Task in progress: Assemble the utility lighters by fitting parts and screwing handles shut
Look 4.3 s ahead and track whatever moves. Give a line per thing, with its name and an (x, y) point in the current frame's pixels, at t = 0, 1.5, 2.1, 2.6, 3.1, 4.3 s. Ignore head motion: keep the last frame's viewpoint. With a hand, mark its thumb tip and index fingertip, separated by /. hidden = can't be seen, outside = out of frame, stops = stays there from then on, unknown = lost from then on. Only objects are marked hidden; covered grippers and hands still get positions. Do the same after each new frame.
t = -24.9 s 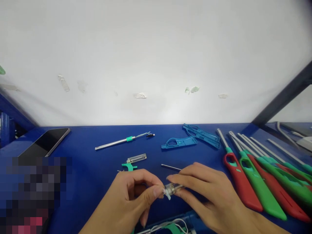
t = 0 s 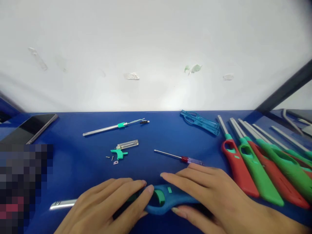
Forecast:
blue handle cover half: (175, 195) (171, 190) (165, 191) hidden hidden hidden
blue lighter body with metal nozzle: (166, 204) (165, 198) (160, 198) (160, 196) (163, 198) (170, 202)
red-handled screwdriver: (181, 158) (188, 175) (194, 199) (190, 165) (231, 170) (251, 177)
small screw: (112, 158) hidden hidden hidden (151, 188) (184, 183)
left hand: (135, 205)/(152, 189) (116, 160)/(114, 156) (116, 187)/(134, 169) (126, 186)/(138, 171) (144, 188)/(157, 177) (178, 181)/(192, 176)
right hand: (181, 207)/(165, 179) (178, 197)/(179, 183) (180, 190)/(178, 188) (190, 168)/(195, 174) (234, 158)/(219, 174) (243, 171)/(233, 186)

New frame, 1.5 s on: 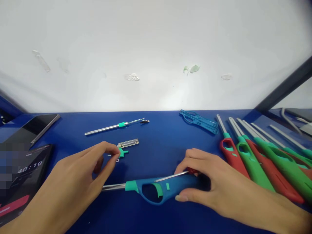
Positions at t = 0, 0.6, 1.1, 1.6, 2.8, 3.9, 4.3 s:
blue lighter body with metal nozzle: (164, 194) (160, 193) (159, 191) (162, 192) (168, 196) (140, 194) (140, 193)
red-handled screwdriver: (187, 172) (192, 194) (188, 161) (225, 164) (244, 170) (238, 167) (234, 165)
small screw: hidden hidden hidden (151, 183) (182, 178) hidden hidden
left hand: (118, 158)/(115, 154) (117, 184)/(135, 167) (127, 183)/(138, 168) (144, 183)/(156, 173) (176, 177)/(190, 172) (191, 180)/(202, 185) (191, 179)/(200, 187)
right hand: (177, 193)/(178, 180) (179, 186)/(177, 184) (187, 164)/(193, 170) (227, 153)/(214, 169) (235, 164)/(226, 179) (213, 172)/(228, 186) (212, 171)/(224, 186)

